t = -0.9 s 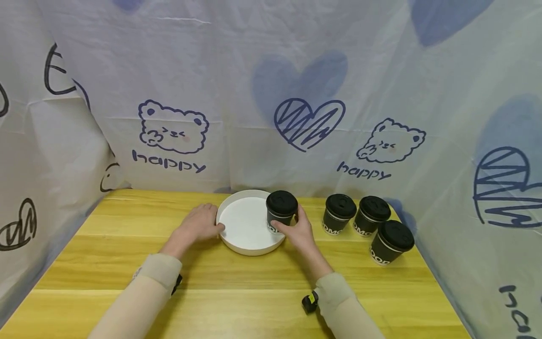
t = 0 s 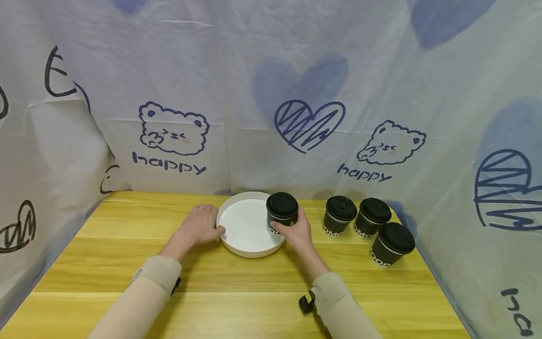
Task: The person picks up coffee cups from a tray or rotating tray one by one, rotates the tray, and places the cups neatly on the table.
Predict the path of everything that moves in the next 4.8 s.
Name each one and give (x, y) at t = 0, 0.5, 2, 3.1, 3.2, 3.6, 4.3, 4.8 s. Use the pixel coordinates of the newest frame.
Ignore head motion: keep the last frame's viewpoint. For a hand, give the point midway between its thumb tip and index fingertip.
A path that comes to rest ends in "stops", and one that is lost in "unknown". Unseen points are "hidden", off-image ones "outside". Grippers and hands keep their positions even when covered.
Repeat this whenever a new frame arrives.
black lidded coffee cup: (281, 213) (281, 213) (292, 209) (310, 224) (311, 225) (321, 231) (340, 239) (349, 241)
right hand: (279, 210) (279, 210) (289, 209) (307, 221) (309, 222) (317, 227) (336, 234) (346, 236)

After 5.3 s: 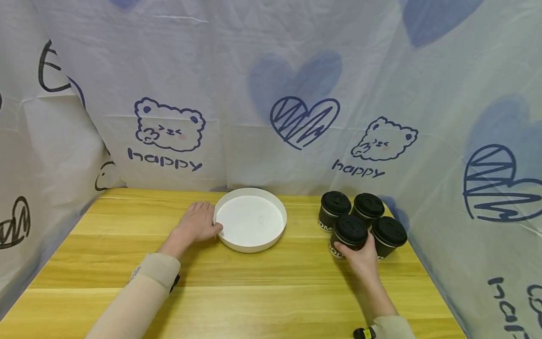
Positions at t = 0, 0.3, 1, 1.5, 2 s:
right hand: (344, 232) (346, 232) (350, 238) (359, 236) (331, 208)

